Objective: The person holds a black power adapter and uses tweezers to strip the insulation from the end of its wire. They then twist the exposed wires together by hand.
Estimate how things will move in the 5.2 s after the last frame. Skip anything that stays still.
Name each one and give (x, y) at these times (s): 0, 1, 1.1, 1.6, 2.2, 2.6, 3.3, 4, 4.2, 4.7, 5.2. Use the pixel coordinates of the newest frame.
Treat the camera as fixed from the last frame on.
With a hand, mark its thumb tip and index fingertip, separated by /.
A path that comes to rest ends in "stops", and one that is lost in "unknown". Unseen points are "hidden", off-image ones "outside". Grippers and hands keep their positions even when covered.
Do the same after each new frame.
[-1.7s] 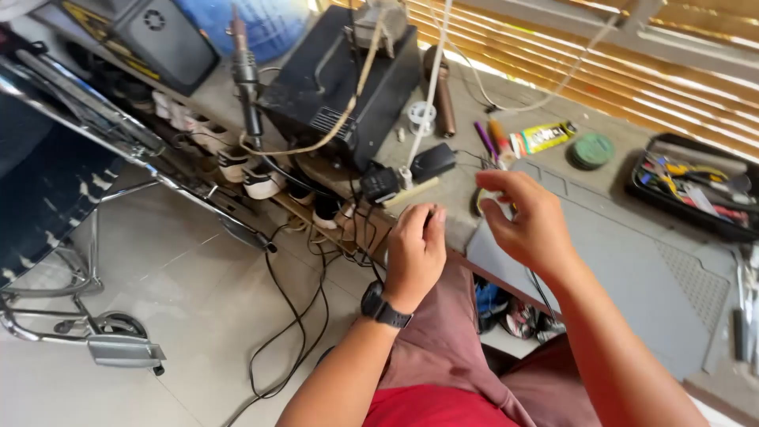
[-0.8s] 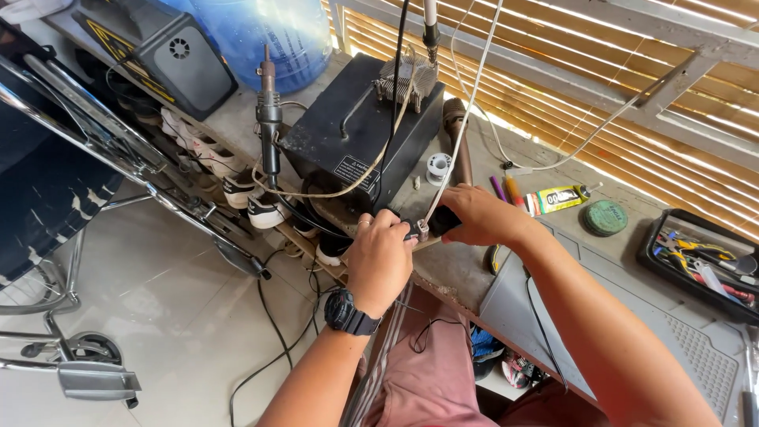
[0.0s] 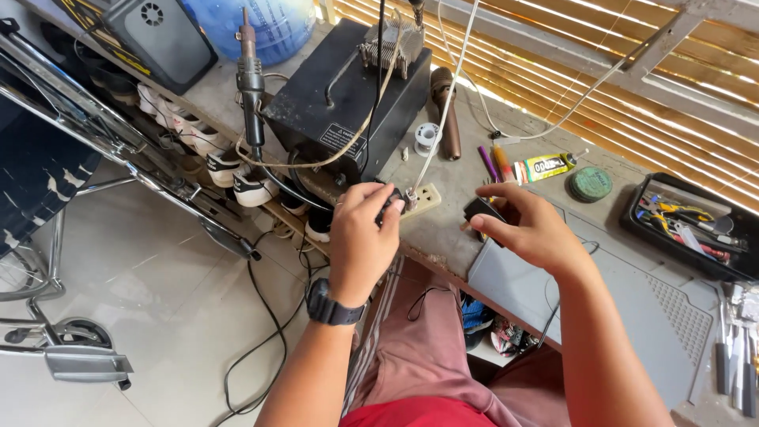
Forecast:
black power adapter with cord: (484, 215) (576, 345) (603, 358) outside (746, 410) (644, 327) (593, 265) (565, 277) (560, 278) stops
left hand: (398, 202)/(392, 185) (581, 401)/(563, 364) (594, 406)/(587, 373) (597, 352)/(608, 344) (631, 421)/(642, 384) (627, 336)/(638, 311) (579, 263)/(596, 263) (547, 249)/(573, 268) (544, 250)/(570, 261) (541, 252)/(568, 255) (535, 251)/(562, 261)
right hand: (476, 222)/(481, 194) (562, 354)/(595, 309) (589, 365)/(626, 326) outside outside (623, 349)/(661, 322) (582, 309)/(634, 276) (610, 314)/(596, 304) (571, 318)/(581, 304) (576, 320)/(588, 304) (577, 318)/(589, 303)

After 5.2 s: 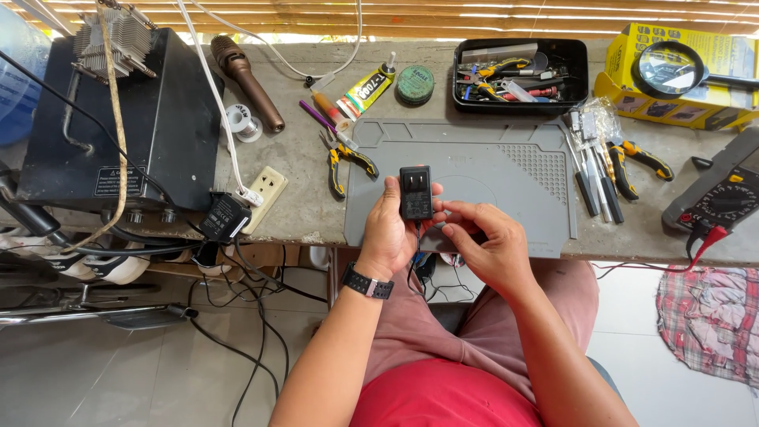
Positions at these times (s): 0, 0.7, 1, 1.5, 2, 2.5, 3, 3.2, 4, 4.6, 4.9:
black power adapter with cord: (415, 192) (448, 180) (454, 157) (428, 157) (421, 160) stops
left hand: (388, 179)/(418, 174) (443, 164)/(436, 186) (450, 140)/(438, 166) (430, 148)/(399, 148) (465, 204)/(470, 212) (458, 199)/(466, 208) (459, 214)/(467, 210) (458, 218)/(463, 214) (459, 213)/(452, 204) (429, 188)/(425, 181) (420, 180)/(414, 174)
right hand: (441, 224)/(442, 206) (461, 237)/(454, 252) (473, 240)/(467, 249) (473, 244)/(467, 252) (480, 234)/(471, 239) (477, 240)/(477, 244) (476, 241)/(473, 239) (474, 242)/(470, 244) (474, 241)/(471, 247) (501, 260)/(498, 264) (514, 265)/(511, 270)

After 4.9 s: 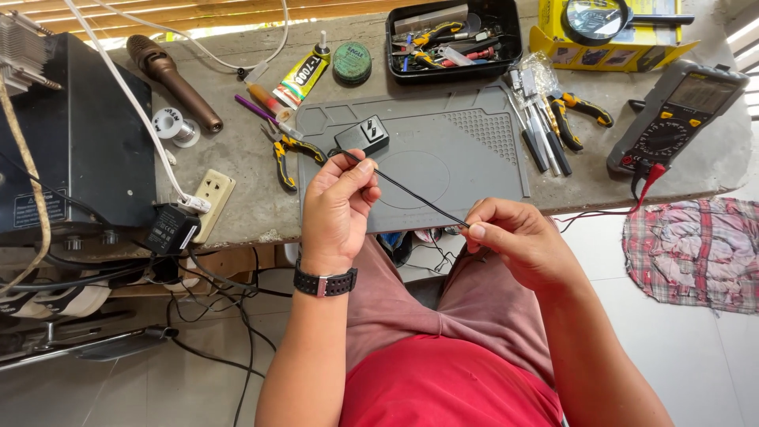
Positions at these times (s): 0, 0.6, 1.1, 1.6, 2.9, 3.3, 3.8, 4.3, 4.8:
left hand: (368, 160)/(362, 155) (356, 156)/(354, 154) (445, 202)/(448, 200) (446, 195)/(444, 202) (451, 205)/(440, 205) (454, 213)/(454, 209) (451, 219)/(460, 213) (445, 213)/(459, 215) (439, 217)/(446, 229)
right hand: (472, 232)/(470, 237) (482, 229)/(472, 227) (470, 234)/(455, 226) (474, 230)/(461, 236) (469, 227)/(459, 238) (465, 219)/(455, 226) (467, 223)/(454, 219) (467, 225)/(453, 228) (453, 230)/(445, 231)

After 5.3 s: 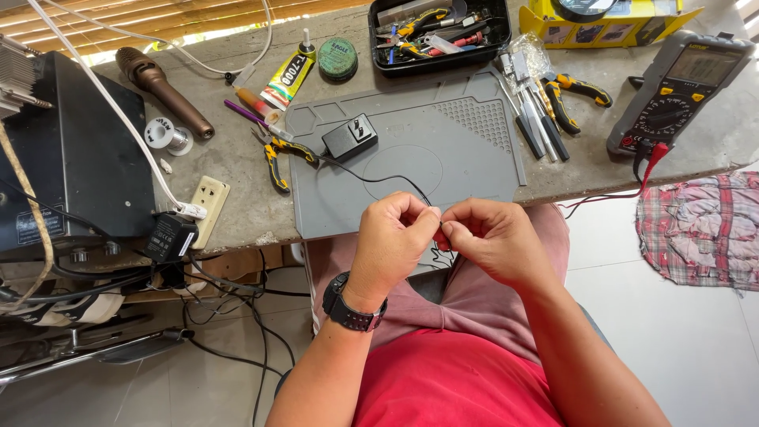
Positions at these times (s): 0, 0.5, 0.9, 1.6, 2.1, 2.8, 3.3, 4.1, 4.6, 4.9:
metal tweezers: (535, 121) (535, 121) (535, 121) (535, 121) (535, 121) (535, 121) (524, 109) (479, 158) (499, 154) (501, 162)
left hand: (434, 215)/(439, 226) (446, 212)/(451, 224) (435, 211)/(434, 224) (445, 204)/(442, 210) (422, 183)/(431, 197) (424, 189)/(426, 183) (424, 187)/(425, 185) (432, 181)/(432, 175) (442, 188)/(440, 157) (451, 191)/(442, 162)
right hand: (444, 228)/(435, 226) (445, 224)/(440, 227) (447, 221)/(438, 227) (449, 208)/(446, 210) (513, 157)/(510, 148) (525, 111)/(528, 109) (528, 114)/(536, 116) (477, 169)/(465, 152) (474, 172)/(479, 157) (469, 173)/(476, 161)

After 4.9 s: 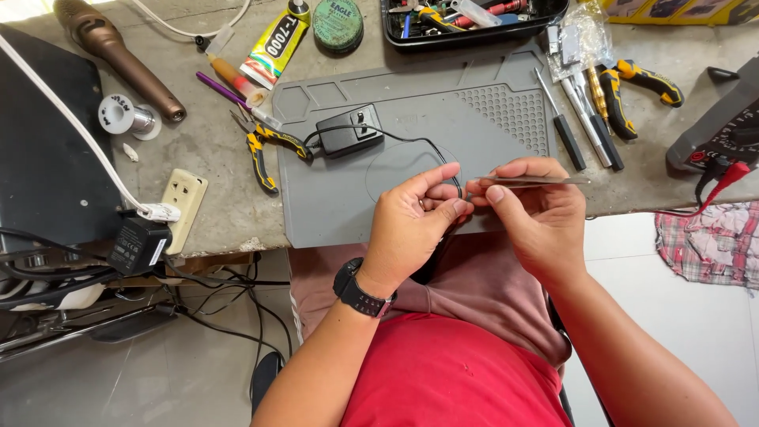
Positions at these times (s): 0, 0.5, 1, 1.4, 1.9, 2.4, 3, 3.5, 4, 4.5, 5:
metal tweezers: (530, 181) (514, 177) (513, 177) (511, 181) (516, 178) (509, 183) (504, 195) (514, 189) (512, 197) (522, 189) (512, 193)
left hand: (464, 205)/(455, 167) (459, 203)/(450, 168) (461, 204)/(454, 170) (461, 204)/(455, 172) (462, 204)/(455, 174) (462, 203)/(457, 177) (463, 207)/(458, 181) (460, 200)/(452, 175) (456, 201)/(454, 184) (458, 205)/(448, 171) (468, 210)/(455, 161)
right hand: (489, 190)/(499, 175) (482, 191)/(499, 172) (478, 191)/(499, 172) (475, 189)/(495, 174) (478, 192)/(497, 173) (472, 195)/(489, 180) (469, 191)/(484, 185) (477, 195)/(494, 184) (476, 201)/(495, 188) (485, 192)/(505, 180) (477, 201)/(477, 190)

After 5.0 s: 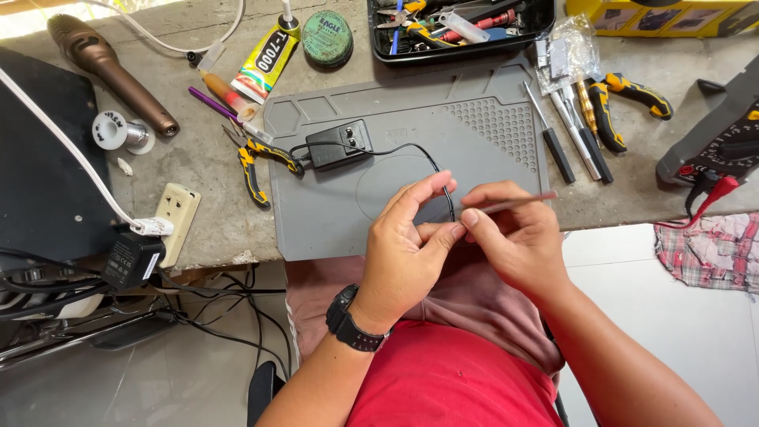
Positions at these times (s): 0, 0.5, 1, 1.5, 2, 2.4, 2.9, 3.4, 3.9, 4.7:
metal tweezers: (504, 205) (513, 202) (540, 189) (518, 205) (513, 204) (514, 202) (511, 204) (512, 204) (509, 208) (508, 212)
left hand: (459, 224)/(446, 175) (470, 228)/(468, 189) (463, 213)/(465, 185) (456, 206)/(458, 187) (452, 204)/(454, 195) (450, 201)/(453, 197) (448, 202)/(452, 198) (449, 201)/(453, 201) (445, 203)/(452, 202) (446, 207)/(453, 206)
right hand: (469, 213)/(469, 202) (467, 215)/(468, 222) (507, 187)/(499, 184) (481, 207)/(495, 197) (480, 205)/(495, 199) (480, 202)/(494, 197) (474, 205)/(491, 199) (474, 207)/(490, 200) (471, 205)/(489, 197) (464, 203)/(481, 198)

